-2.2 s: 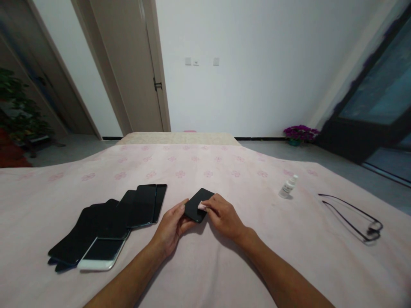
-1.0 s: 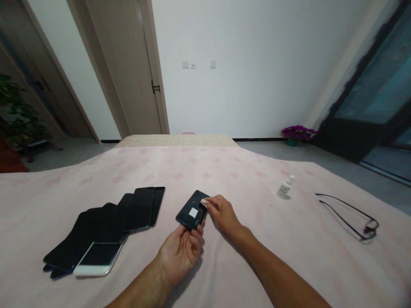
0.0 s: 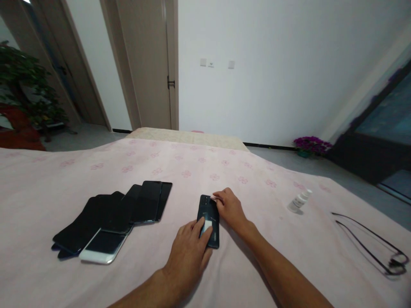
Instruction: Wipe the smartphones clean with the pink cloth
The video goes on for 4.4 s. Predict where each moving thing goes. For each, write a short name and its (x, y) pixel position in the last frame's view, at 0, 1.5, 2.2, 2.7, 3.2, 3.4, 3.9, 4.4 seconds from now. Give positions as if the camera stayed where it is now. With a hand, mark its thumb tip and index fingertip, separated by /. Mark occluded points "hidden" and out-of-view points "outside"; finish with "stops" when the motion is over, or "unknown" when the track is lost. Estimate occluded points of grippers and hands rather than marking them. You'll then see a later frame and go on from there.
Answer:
small pink cloth: (215, 199) (206, 199) (206, 196) (205, 198) hidden hidden hidden hidden
right hand: (216, 199)/(212, 197) (208, 198)/(206, 200) (207, 194)/(205, 197) (207, 196)/(205, 199) (207, 194)/(205, 197) (204, 193)/(204, 197) (203, 197)/(203, 202) (211, 196)/(211, 201)

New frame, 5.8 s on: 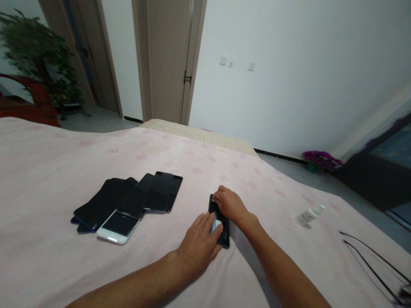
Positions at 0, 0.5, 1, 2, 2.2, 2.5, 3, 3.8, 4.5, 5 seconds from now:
dark smartphone with white sticker: (220, 222) (220, 222) (219, 221) (219, 222) (219, 222) (220, 220) (219, 221) (218, 219) (230, 205) (229, 207)
small pink cloth: (214, 199) (214, 199) (216, 202) (228, 226) (228, 233) (223, 245) (226, 252) (240, 284) stops
left hand: (221, 246)/(222, 226) (220, 246)/(222, 226) (218, 245)/(222, 226) (215, 242)/(218, 221) (212, 241)/(218, 223) (209, 230)/(219, 224) (206, 229)/(218, 223) (202, 225)/(212, 214) stops
right hand: (216, 196)/(215, 201) (217, 197)/(214, 202) (219, 200)/(216, 204) (231, 225)/(227, 227) (230, 232)/(225, 234) (227, 238)/(222, 242) (228, 248)/(224, 250) (210, 241)/(215, 215) (226, 225)/(225, 202) unknown

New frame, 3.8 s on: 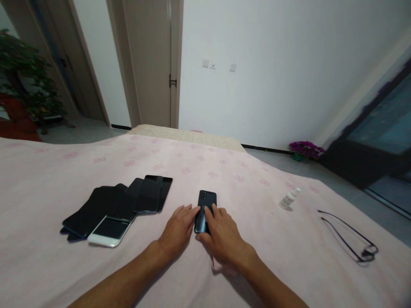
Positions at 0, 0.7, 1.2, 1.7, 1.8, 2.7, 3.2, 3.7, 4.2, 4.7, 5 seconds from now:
dark smartphone with white sticker: (205, 211) (215, 197) (215, 200) stops
small pink cloth: (222, 268) (222, 268) (222, 268) (222, 268) (222, 260) (214, 229) (212, 232) (215, 233) (220, 232) (224, 227) (227, 225)
left hand: (192, 219)/(201, 209) (192, 218)/(200, 205) (192, 220)/(200, 206) (192, 220)/(201, 207) (193, 220)/(201, 209) (210, 220)/(207, 221) (209, 224)/(206, 223) (210, 226)/(210, 225) (206, 223)/(207, 225) (202, 217)/(209, 206) (202, 219)/(210, 206)
right hand: (199, 233)/(203, 209) (213, 216)/(212, 195) unknown

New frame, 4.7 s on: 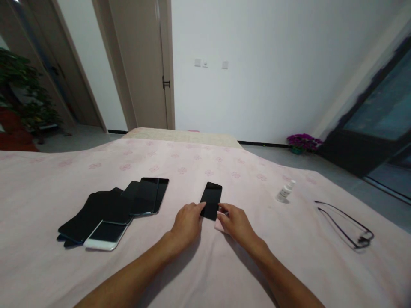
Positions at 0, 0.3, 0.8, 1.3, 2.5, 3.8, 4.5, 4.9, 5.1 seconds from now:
dark smartphone with white sticker: (211, 201) (210, 200) (206, 198) (191, 211) (206, 216) (207, 222) stops
small pink cloth: (220, 223) (223, 222) (222, 215) (221, 216) (222, 215) (236, 222) (233, 225) stops
left hand: (199, 216)/(205, 204) (199, 217)/(207, 204) (201, 207)/(202, 202) (189, 192)/(189, 194) (208, 213)/(209, 212) (218, 224)/(220, 221) (221, 228)/(222, 226) (220, 227)/(222, 225) (218, 226)/(221, 224)
right hand: (221, 213)/(215, 206) (218, 211)/(216, 204) (216, 207)/(215, 203) (216, 206)/(219, 203) (225, 212)/(220, 215) (240, 221)/(225, 213) (241, 224)/(229, 224) (241, 223)/(230, 227) (242, 223)/(229, 223)

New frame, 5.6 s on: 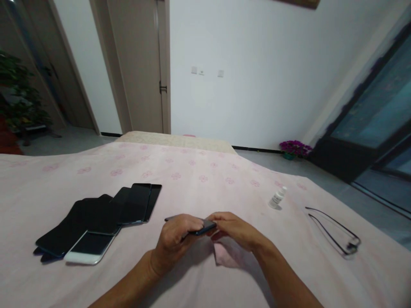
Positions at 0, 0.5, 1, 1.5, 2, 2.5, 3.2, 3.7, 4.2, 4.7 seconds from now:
dark smartphone with white sticker: (198, 226) (208, 214) (209, 207) (227, 189) (238, 183) (240, 186) stops
small pink cloth: (226, 255) (226, 255) (226, 255) (226, 255) (226, 255) (226, 255) (220, 233) (218, 228) (221, 221) (218, 216)
black smartphone: (136, 204) (136, 204) (136, 204) (136, 204) (136, 204) (136, 204) (137, 200) (156, 204) (191, 227) (200, 230)
left hand: (200, 232)/(203, 229) (195, 225)/(202, 216) (193, 227)/(192, 210) (193, 227)/(193, 210) (193, 227)/(193, 210) (193, 226)/(192, 211) (147, 202)/(143, 191) (165, 212)/(165, 196) (195, 238)/(196, 217) (198, 257)/(206, 236)
right hand: (210, 227)/(205, 229) (213, 213)/(210, 204) (206, 226)/(203, 206) (226, 199)/(224, 187) (236, 190)/(235, 181) (218, 227)/(214, 222) (211, 226)/(213, 226) (213, 218)/(212, 220) (216, 208)/(214, 212) (214, 209)/(215, 210)

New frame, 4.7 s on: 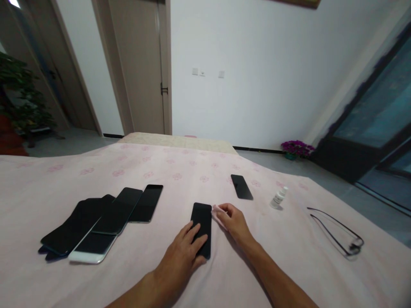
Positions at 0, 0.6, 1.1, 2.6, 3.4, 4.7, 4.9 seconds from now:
small pink cloth: (218, 216) (207, 211) (202, 212) (195, 211) (204, 210) (197, 209) (195, 217)
black smartphone: (201, 230) (201, 230) (200, 229) (201, 227) (201, 227) (198, 221) (198, 221)
left hand: (199, 257)/(207, 236) (192, 254)/(205, 243) (195, 253)/(206, 243) (196, 251)/(207, 240) (196, 250)/(206, 240) (185, 250)/(196, 237) (184, 251)/(196, 239)
right hand: (215, 209)/(216, 210) (210, 213)/(203, 212) (205, 212)/(198, 214) (198, 213)/(192, 216) (208, 211)/(201, 215) (203, 212)/(194, 213) (201, 218)/(194, 222)

